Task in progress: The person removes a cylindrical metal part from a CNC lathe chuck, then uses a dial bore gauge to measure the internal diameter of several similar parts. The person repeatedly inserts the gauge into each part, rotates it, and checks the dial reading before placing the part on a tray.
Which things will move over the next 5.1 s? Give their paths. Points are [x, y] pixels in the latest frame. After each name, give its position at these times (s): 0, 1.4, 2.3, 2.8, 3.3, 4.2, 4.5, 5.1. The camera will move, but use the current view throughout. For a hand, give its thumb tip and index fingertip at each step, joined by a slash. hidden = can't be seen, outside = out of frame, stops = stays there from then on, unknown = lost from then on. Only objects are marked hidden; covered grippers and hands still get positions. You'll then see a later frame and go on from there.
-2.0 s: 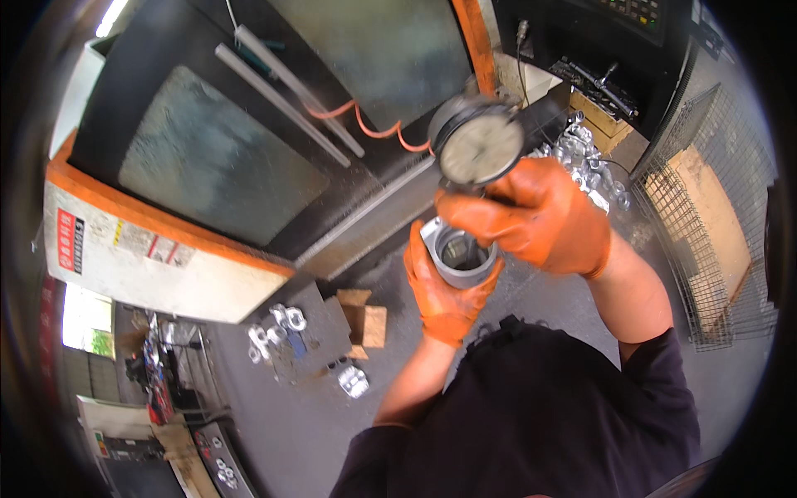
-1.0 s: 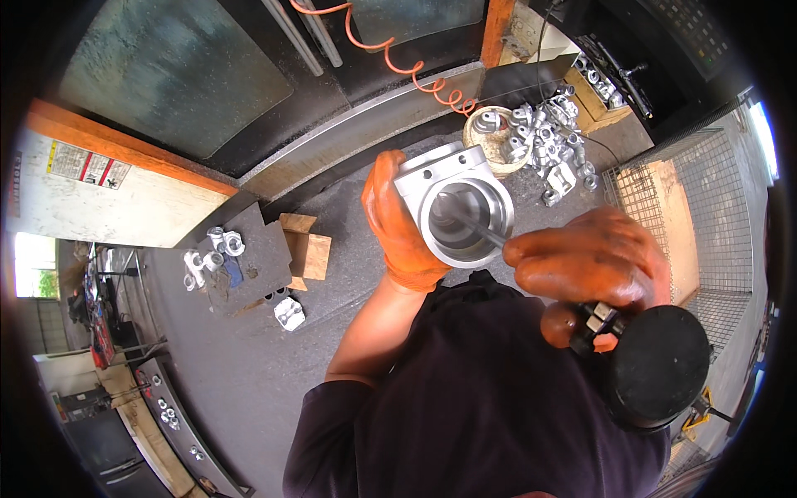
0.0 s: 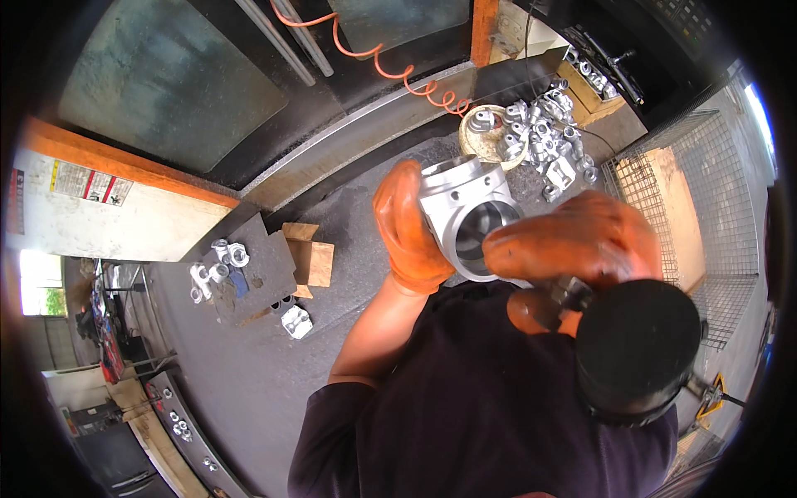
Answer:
dial bore gauge: [592, 311] [593, 303] [532, 157] [484, 105] [490, 104] [477, 102] [575, 88] [595, 170]
machined cylindrical metal part: [471, 218] [450, 212] [441, 207] [447, 205] [446, 207] [441, 207] [447, 197] [469, 178]
left hand: [473, 208]/[407, 175] [469, 210]/[385, 180] [483, 223]/[410, 161] [493, 223]/[420, 160] [494, 225]/[422, 161] [488, 227]/[422, 164] [477, 219]/[421, 166] [481, 179]/[465, 184]
right hand: [512, 304]/[507, 259] [510, 300]/[504, 260] [497, 219]/[475, 192] [491, 177]/[462, 152] [496, 181]/[471, 150] [488, 170]/[461, 142] [559, 108]/[536, 98] [593, 163]/[583, 171]

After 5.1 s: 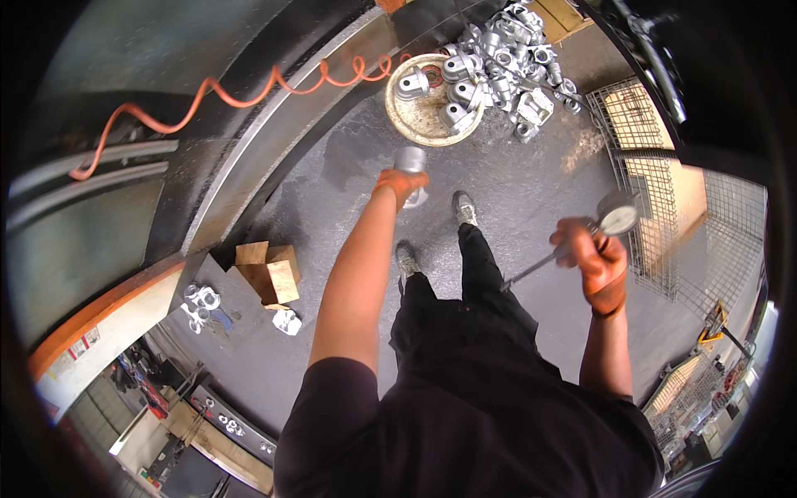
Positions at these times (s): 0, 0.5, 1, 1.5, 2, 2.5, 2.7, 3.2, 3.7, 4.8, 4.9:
dial bore gauge: [583, 237] [585, 186] [584, 179] [592, 190] [601, 209] outside outside outside outside [213, 485] [213, 484]
machined cylindrical metal part: [411, 172] [414, 150] [418, 129] [421, 108] stops
machined cylindrical metal part: [457, 117] [457, 117] [457, 117] [439, 146] [408, 194] [301, 393] [296, 419] [288, 439] [297, 421] [301, 409] [301, 409]
left hand: [426, 177]/[408, 177] [427, 131]/[416, 127] [450, 103]/[432, 101] [465, 114]/[451, 119] [418, 218]/[407, 193] [318, 414]/[262, 359] [316, 424]/[253, 395] [303, 436]/[243, 419] [319, 444]/[279, 385] [335, 424]/[313, 404] [333, 424]/[315, 403]
right hand: [582, 230]/[565, 227] [575, 184]/[567, 190] [573, 178]/[564, 181] [587, 192]/[572, 191] [601, 210]/[585, 209] outside outside outside outside [269, 480]/[234, 497] [269, 479]/[235, 496]

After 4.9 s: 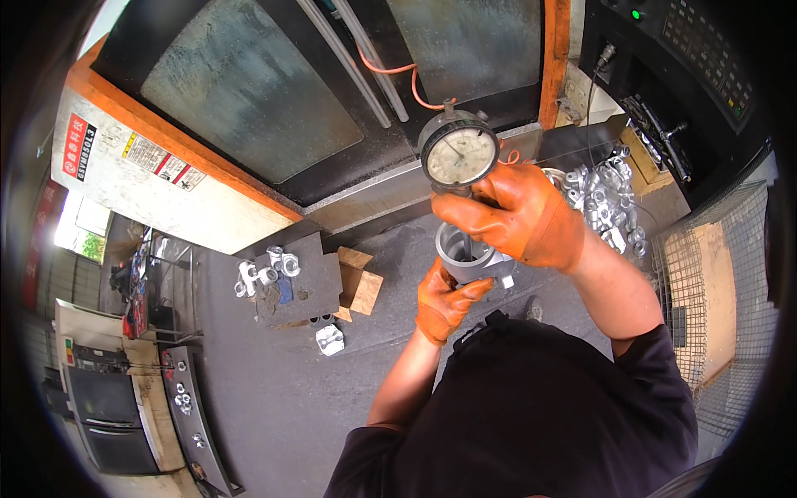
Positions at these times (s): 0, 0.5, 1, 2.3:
dial bore gauge: [458, 172] [456, 176] [458, 172] [512, 323]
machined cylindrical metal part: [471, 253] [469, 255] [470, 254] [456, 315]
left hand: [481, 284]/[481, 256] [476, 286]/[481, 259] [484, 283]/[477, 260] [416, 325]/[462, 273]
right hand: [472, 226]/[441, 208] [470, 231]/[439, 213] [472, 229]/[442, 210] [465, 331]/[421, 311]

